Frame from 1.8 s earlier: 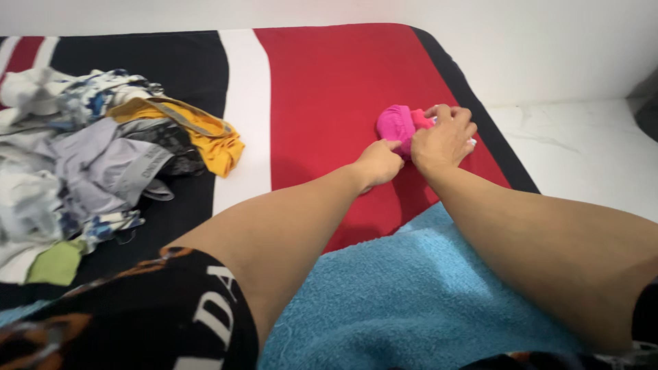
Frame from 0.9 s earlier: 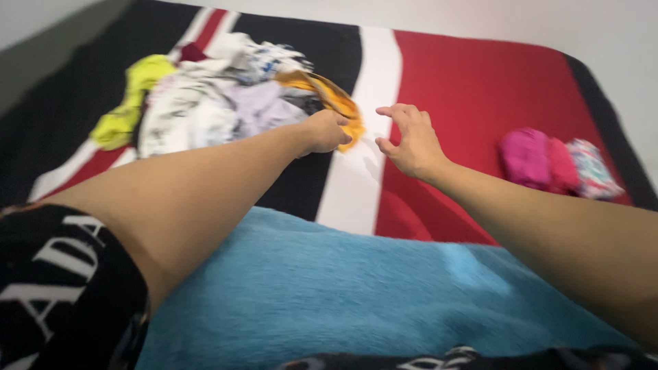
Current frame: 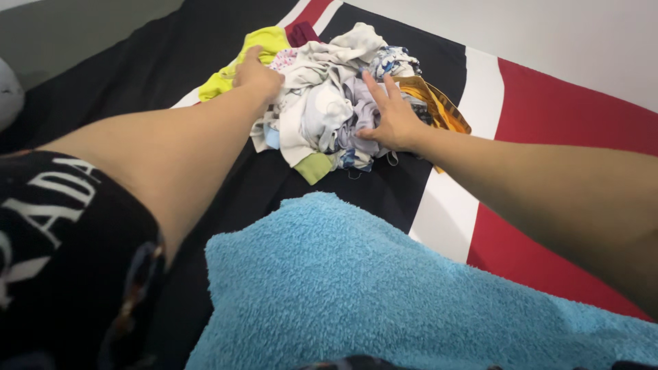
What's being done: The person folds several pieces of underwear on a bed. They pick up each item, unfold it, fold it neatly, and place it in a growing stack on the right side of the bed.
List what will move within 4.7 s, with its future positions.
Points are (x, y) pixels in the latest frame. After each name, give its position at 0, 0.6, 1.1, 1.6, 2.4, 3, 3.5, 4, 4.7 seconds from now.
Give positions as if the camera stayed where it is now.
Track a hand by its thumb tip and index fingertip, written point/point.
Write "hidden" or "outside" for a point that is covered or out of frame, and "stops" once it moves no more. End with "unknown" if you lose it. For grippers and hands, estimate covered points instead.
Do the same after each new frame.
pink dotted white underwear: (285, 61) (285, 61) (310, 61) (375, 26) (390, 86) (387, 102) (391, 112) (399, 127) (533, 146)
neon yellow underwear: (245, 60) (245, 60) (245, 60) (245, 60) (245, 60) (289, 49) (315, 51) (367, 55) (360, 75)
cream white garment: (308, 108) (334, 114) (342, 120) (342, 120) (342, 120) (342, 120) (333, 117) (321, 149) (335, 169)
white garment with faint print: (355, 46) (355, 46) (355, 46) (355, 46) (355, 46) (355, 46) (408, 61) (402, 69) (435, 80)
lavender gray underwear: (360, 118) (373, 135) (390, 139) (373, 168) stops
black underwear with white logo waistband: hidden hidden hidden hidden hidden hidden (305, 90) (286, 88) (328, 110)
left hand: (281, 83)/(258, 52) (349, 117)/(359, 115) (300, 97)/(293, 101) (385, 34)/(378, 42) (299, 58)/(296, 37) (337, 91)/(324, 70) (347, 48)/(339, 49) (362, 73)/(353, 58) (483, 144)/(478, 133)
right hand: (360, 136)/(366, 71) (368, 156)/(398, 87) (381, 164)/(377, 146) (386, 136)/(403, 91) (414, 103)/(437, 80) (381, 171)/(384, 122) (372, 136)/(370, 127) (427, 125)/(418, 117) (578, 92)/(552, 100)

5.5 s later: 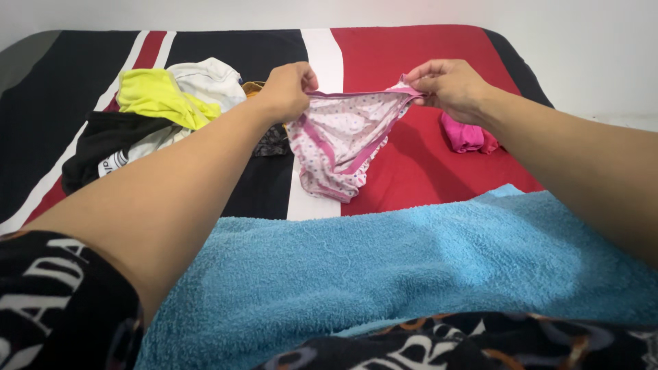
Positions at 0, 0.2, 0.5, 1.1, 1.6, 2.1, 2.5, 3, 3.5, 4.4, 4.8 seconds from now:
pink dotted white underwear: (344, 134) (340, 128) (350, 112) (351, 98) (349, 111) (346, 128) (341, 128) (345, 138) (349, 139) (345, 141) (347, 65)
left hand: (301, 99)/(311, 91) (294, 88)/(302, 81) (274, 87)/(287, 79) (257, 54)/(278, 44) (253, 80)/(271, 81) (247, 101)/(269, 98) (241, 104)/(265, 105) (260, 119)/(255, 114) (265, 129)/(265, 121) (267, 116)/(268, 134) (245, 61)/(242, 58)
right hand: (414, 82)/(408, 79) (410, 98)/(410, 88) (449, 57)/(454, 68) (454, 53)/(438, 53) (459, 59)/(438, 62) (450, 94)/(440, 91) (456, 97)/(435, 107) (443, 117)/(456, 111) (455, 105)/(448, 102) (442, 99)/(445, 104) (481, 8)/(477, 7)

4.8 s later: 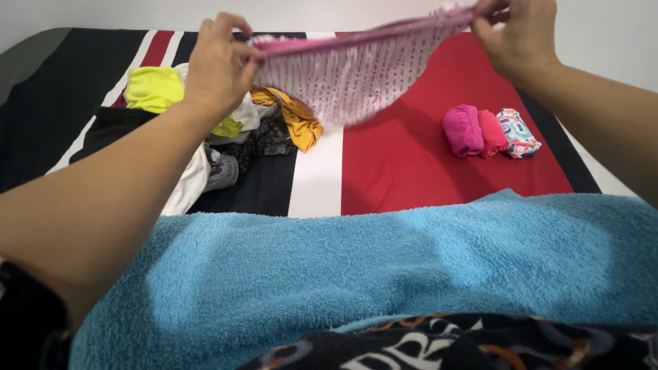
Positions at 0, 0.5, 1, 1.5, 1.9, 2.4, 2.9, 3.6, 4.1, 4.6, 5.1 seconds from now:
pink dotted white underwear: (355, 72) (361, 165) (361, 167) (357, 159) (360, 158) (367, 161) (365, 167) (368, 171) (377, 175) stops
left hand: (256, 66)/(253, 62) (287, 214)/(284, 198) (286, 163)/(286, 164) (315, 201)/(330, 155) (296, 167)/(303, 165) (283, 148)/(287, 154) (282, 163)/(286, 167) (327, 130)/(332, 126) (370, 149)/(375, 153) (367, 165)/(382, 164) (356, 182)/(369, 170)
right hand: (486, 20)/(482, 19) (453, 192)/(454, 180) (448, 154)/(449, 151) (412, 185)/(389, 144) (427, 156)/(417, 152) (447, 131)/(448, 135) (418, 116)/(419, 113) (378, 156)/(368, 151) (397, 156)/(387, 152) (386, 166)/(379, 161) (396, 176)/(377, 175)

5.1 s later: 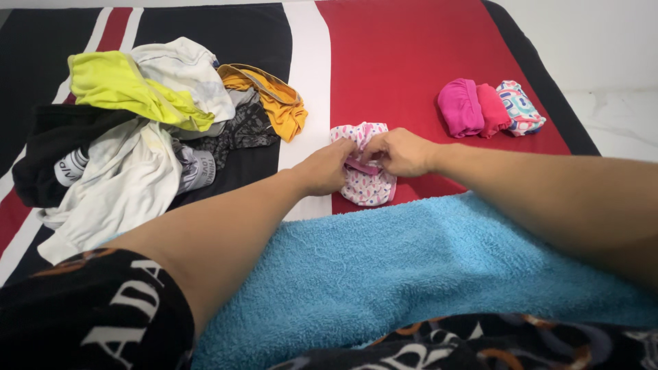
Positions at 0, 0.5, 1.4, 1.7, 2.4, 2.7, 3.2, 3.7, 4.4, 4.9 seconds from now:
pink dotted white underwear: (364, 164) (357, 157) (358, 144) (361, 149) (361, 149) (366, 153) (362, 146) (372, 155) (369, 152) (354, 144)
left hand: (341, 171)/(354, 158) (340, 174)/(349, 163) (356, 162)/(352, 160) (355, 156)/(352, 161) (356, 163)/(353, 155) (358, 150)/(349, 156) (357, 149)/(353, 132) (360, 168)/(355, 147) (364, 160)/(348, 150) (344, 137)/(354, 144)
right hand: (383, 164)/(363, 163) (373, 172)/(376, 177) (359, 161)/(363, 159) (363, 153)/(372, 154) (368, 158)/(370, 160) (366, 155)/(366, 139) (369, 152)/(369, 145) (368, 142)/(374, 144) (375, 156)/(395, 146) (375, 127)/(363, 131)

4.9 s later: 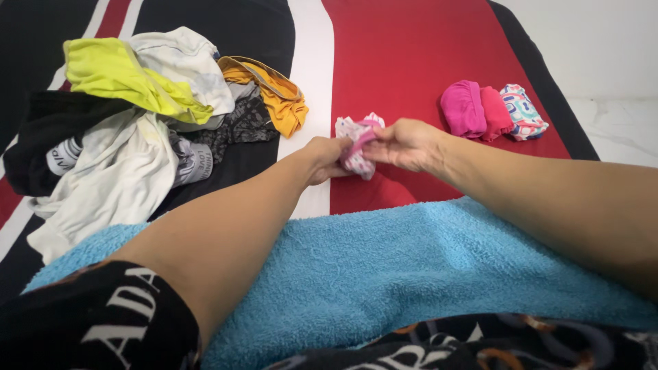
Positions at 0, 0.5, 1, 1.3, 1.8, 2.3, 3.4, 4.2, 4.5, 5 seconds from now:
pink dotted white underwear: (359, 145) (369, 121) (374, 143) (375, 145) (381, 144) (369, 125) (366, 107) (366, 120) (360, 124) (365, 114)
left hand: (349, 138)/(359, 145) (349, 117)/(369, 109) (358, 140)/(365, 139) (359, 102)/(369, 128) (367, 98)/(381, 121) (337, 75)/(356, 93) (338, 78)/(356, 94) (332, 87)/(349, 99) (319, 79)/(336, 110) (365, 94)/(360, 104)
right hand: (380, 129)/(368, 132) (380, 100)/(362, 101) (378, 106)/(365, 119) (377, 102)/(372, 121) (373, 96)/(360, 114) (369, 96)/(355, 115) (387, 81)/(366, 100) (388, 89)/(370, 106) (372, 92)/(365, 108) (374, 94)/(368, 116)

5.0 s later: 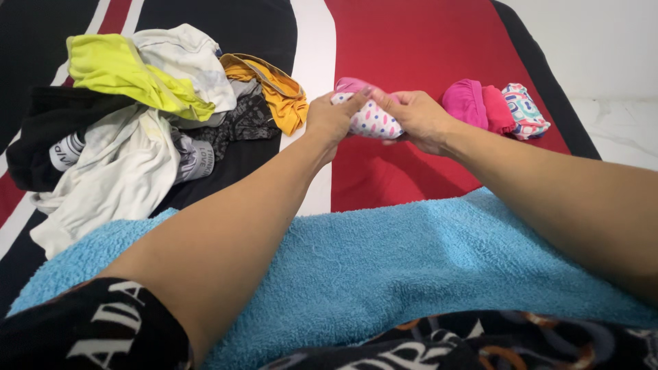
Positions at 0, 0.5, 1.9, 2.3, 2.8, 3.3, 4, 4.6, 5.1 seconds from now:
pink dotted white underwear: (368, 111) (385, 117) (443, 109) (450, 109) (445, 104) (438, 111) (438, 111) hidden hidden
neon yellow underwear: (132, 73) (132, 73) (132, 73) (132, 73) (132, 73) (132, 73) (132, 73) (142, 69) (148, 84)
left hand: (369, 91)/(362, 101) (369, 102)/(373, 108) (445, 124)/(431, 105) (436, 124)/(435, 100) (431, 132)/(433, 110) (405, 136)/(402, 117) (237, 96)/(234, 69) (146, 110)/(150, 52) (153, 115)/(151, 110)
right hand: (377, 91)/(371, 113) (387, 120)/(392, 118) (447, 127)/(470, 119) (456, 121)/(473, 107) (445, 103)/(460, 76) (432, 115)/(445, 83) (263, 107)/(260, 57) (203, 119)/(204, 72) (220, 120)/(223, 111)

